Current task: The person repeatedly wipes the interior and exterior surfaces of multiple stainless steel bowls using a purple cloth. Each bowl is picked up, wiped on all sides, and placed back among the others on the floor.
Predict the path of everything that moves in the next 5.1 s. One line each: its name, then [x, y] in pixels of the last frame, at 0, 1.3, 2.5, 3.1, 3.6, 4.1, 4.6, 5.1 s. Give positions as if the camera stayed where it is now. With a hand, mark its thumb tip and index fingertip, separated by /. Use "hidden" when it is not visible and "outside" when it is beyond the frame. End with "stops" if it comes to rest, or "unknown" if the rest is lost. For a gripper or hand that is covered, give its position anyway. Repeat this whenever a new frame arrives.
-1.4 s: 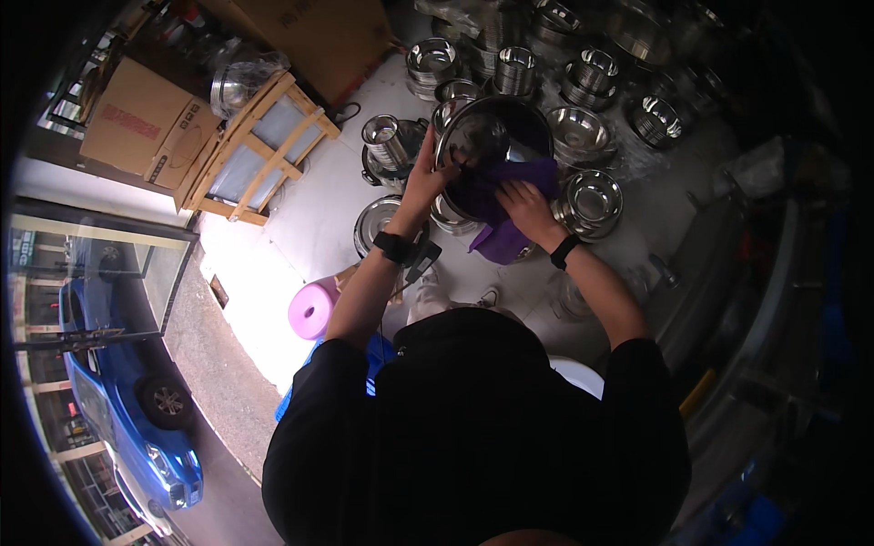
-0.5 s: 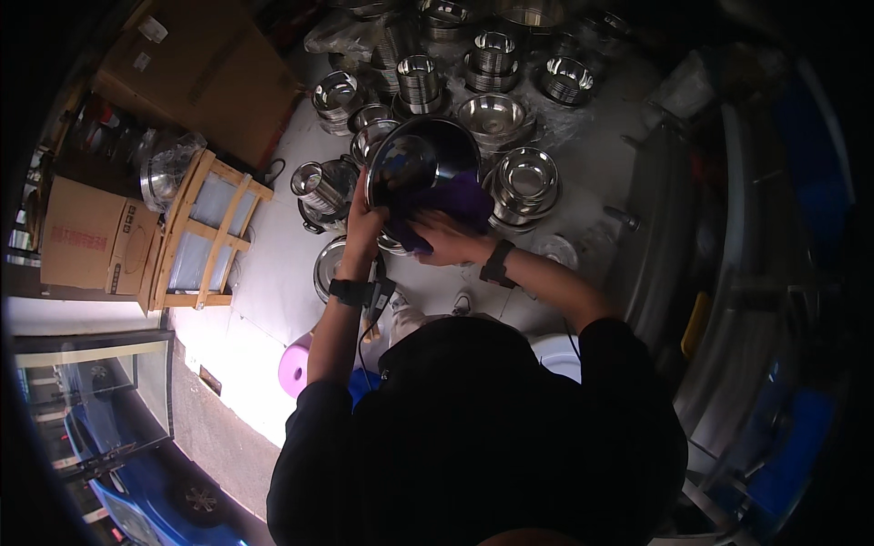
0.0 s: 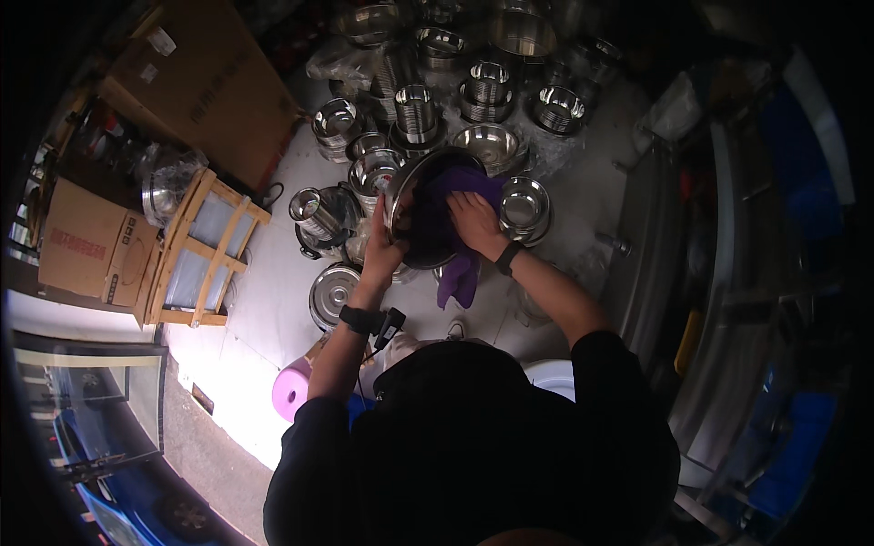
purple cloth: [462, 225] [437, 245] [448, 258] [451, 254] [427, 220] [451, 209] [463, 207] [419, 211]
stainless steel bowl: [437, 205] [422, 194] [405, 219] [415, 265] [423, 250] [423, 240] [405, 194] [391, 203]
left hand: [403, 248]/[385, 194] [398, 241]/[368, 196] [365, 236]/[350, 195] [413, 273]/[399, 268] [403, 240]/[411, 239] [392, 227]/[398, 242] [348, 220]/[368, 202] [369, 207]/[396, 198]
right hand: [447, 216]/[444, 197] [428, 258]/[411, 233] [444, 245]/[434, 240] [441, 258]/[436, 242] [433, 256]/[414, 232] [433, 227]/[434, 197] [472, 169]/[458, 168] [400, 254]/[406, 233]

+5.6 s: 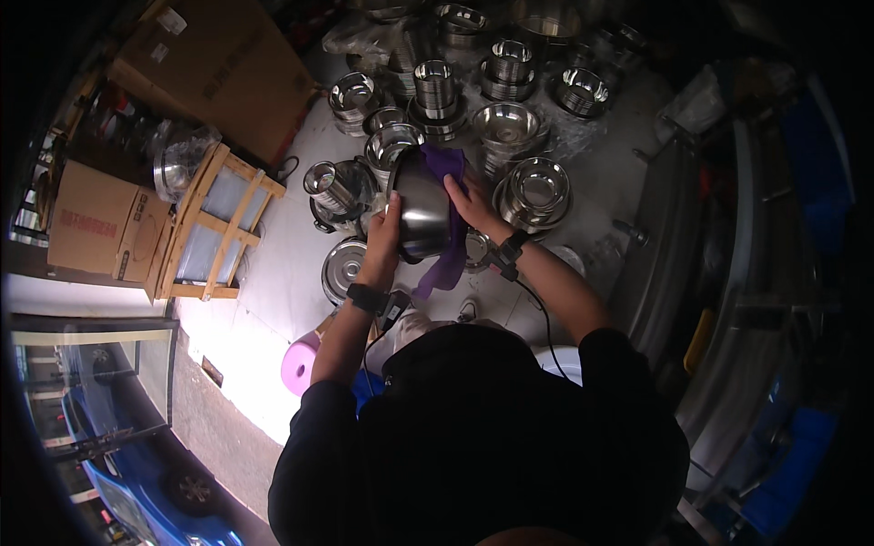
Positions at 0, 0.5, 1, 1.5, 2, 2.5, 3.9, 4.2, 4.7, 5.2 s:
purple cloth: [448, 205] [473, 246] [480, 219] [464, 258] [466, 222] [432, 289] [479, 281] [469, 284] [413, 286] [371, 250]
stainless steel bowl: [425, 205] [414, 198] [415, 202] [407, 197] [400, 199] [413, 216] [451, 227] [439, 229] [471, 250] [500, 258]
left hand: [390, 194]/[412, 208] [348, 202]/[379, 190] [350, 207]/[378, 194] [343, 207]/[366, 192] [353, 217]/[370, 208] [370, 236]/[387, 224] [387, 227]/[438, 215] [452, 287]/[458, 263] [396, 282]/[408, 276] [361, 256]/[366, 252]
right hand: [444, 181]/[441, 164] [481, 167]/[454, 175] [483, 172]/[453, 178] [486, 162]/[450, 168] [474, 174]/[440, 180] [472, 208]/[447, 202] [524, 216]/[490, 207] [498, 227]/[472, 220] [470, 255]/[456, 257] [487, 272]/[495, 272]

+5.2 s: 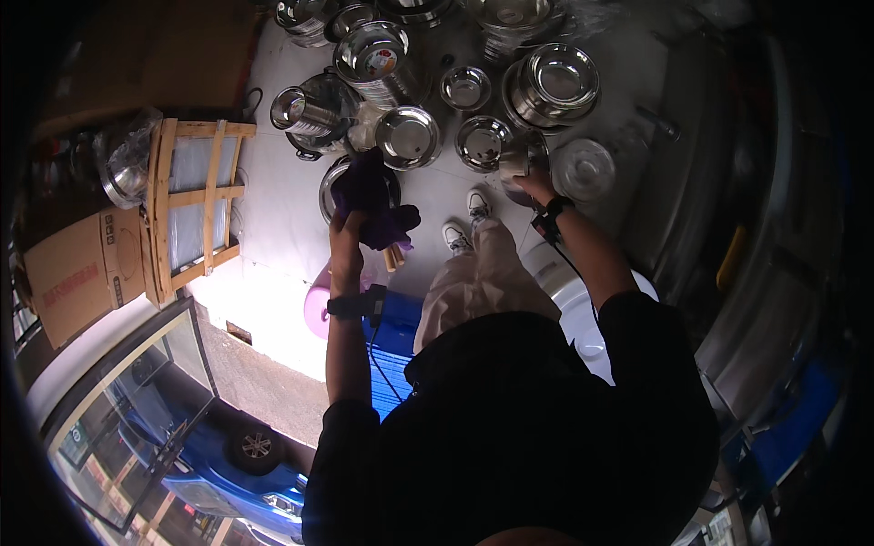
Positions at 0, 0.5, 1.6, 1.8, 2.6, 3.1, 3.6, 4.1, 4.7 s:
purple cloth: [371, 202] [381, 202] [369, 203] [368, 206] [413, 137] [404, 145] [401, 152] [416, 154] [409, 110]
stainless steel bowl: [524, 167] [502, 149] [488, 147] stops
stainless steel bowl: [406, 136] [406, 136] [405, 137] [402, 136] [383, 109] [368, 128] [363, 131] [350, 142] [358, 126]
left hand: [362, 215]/[366, 205] [353, 215]/[356, 205] [351, 216]/[349, 207] [353, 222]/[353, 212] [396, 152]/[364, 126] [379, 194]/[377, 173] [385, 181]/[380, 154] [363, 164]/[333, 125] [358, 160]/[318, 119]
right hand: [512, 184]/[520, 181] [500, 171]/[497, 169] [437, 147]/[448, 148] [435, 144]/[446, 146] [452, 137]/[458, 115] [449, 142]/[457, 120] [412, 149]/[428, 134] [427, 118]/[440, 124] [396, 141]/[404, 117]

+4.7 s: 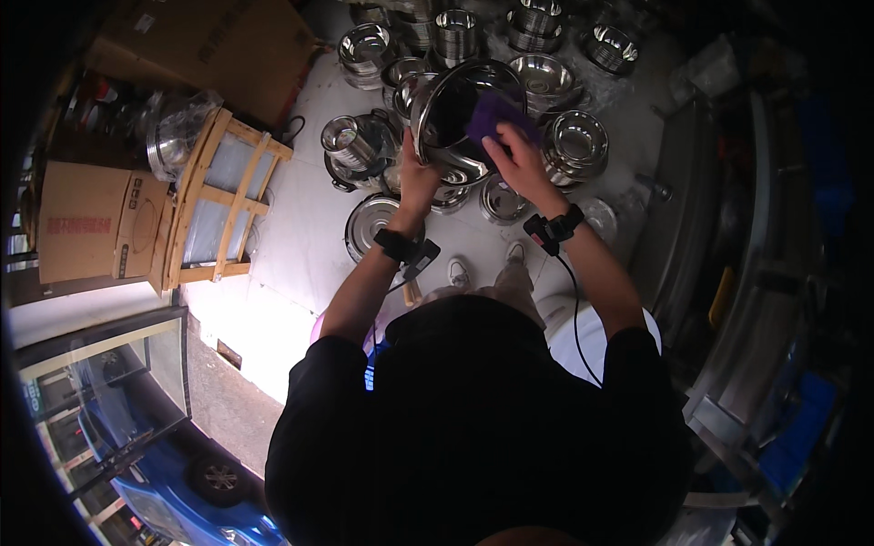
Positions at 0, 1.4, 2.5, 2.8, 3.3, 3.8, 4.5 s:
purple cloth: [497, 123] [496, 154] [473, 173] [483, 174] [501, 188] [464, 210] [495, 174]
stainless steel bowl: [468, 120] [468, 122] [448, 132] [459, 147] [485, 141] [469, 151] [463, 145]
left hand: [439, 161]/[412, 122] [425, 156]/[413, 114] [426, 182]/[422, 159] [426, 184]/[411, 136] [445, 187]/[428, 130] [432, 180]/[411, 130] [412, 169]/[418, 129]
right hand: [485, 143]/[491, 128] [504, 156]/[487, 141] [470, 194]/[459, 183] [493, 193]/[481, 175] [459, 169]/[446, 143] [445, 221]/[442, 185] [495, 173]/[483, 158]

